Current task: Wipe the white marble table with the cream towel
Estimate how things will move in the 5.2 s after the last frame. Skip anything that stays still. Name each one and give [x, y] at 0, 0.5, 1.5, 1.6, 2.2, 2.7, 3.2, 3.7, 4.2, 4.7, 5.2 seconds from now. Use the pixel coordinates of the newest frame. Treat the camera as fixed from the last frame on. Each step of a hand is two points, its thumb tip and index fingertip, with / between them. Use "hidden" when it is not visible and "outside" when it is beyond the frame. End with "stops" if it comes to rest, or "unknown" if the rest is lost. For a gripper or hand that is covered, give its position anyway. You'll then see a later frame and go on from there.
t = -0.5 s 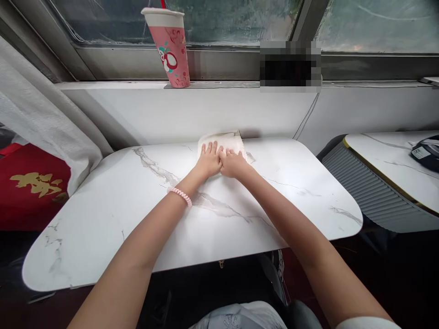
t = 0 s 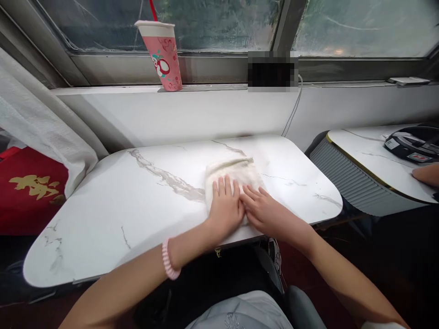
cream towel: [232, 189] [244, 210] [240, 156] [244, 159] [294, 200] [283, 158] [278, 163] [248, 207] [234, 166] [233, 155] [213, 204]
left hand: [241, 200]/[235, 182] [242, 212]/[247, 196] [240, 158]/[243, 147] [243, 162]/[247, 150] [301, 204]/[300, 185] [284, 160]/[284, 149] [279, 164]/[278, 152] [251, 212]/[251, 192] [234, 169]/[237, 156] [229, 156]/[232, 146] [209, 207]/[215, 187]
right hand: [246, 209]/[237, 199] [238, 211]/[231, 190] [236, 155]/[233, 146] [240, 158]/[236, 149] [295, 199]/[285, 178] [280, 155]/[274, 148] [275, 160]/[270, 151] [245, 207]/[236, 189] [228, 163]/[224, 154] [226, 151]/[224, 144] [201, 205]/[201, 183]

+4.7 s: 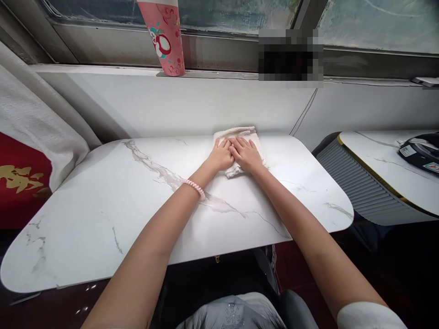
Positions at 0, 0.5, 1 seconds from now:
cream towel: [237, 152] [214, 206] [194, 195]
left hand: [234, 153]/[237, 143] [210, 209]/[217, 187] [186, 198]/[199, 178]
right hand: [231, 148]/[228, 140] [201, 208]/[202, 182] [178, 197]/[181, 173]

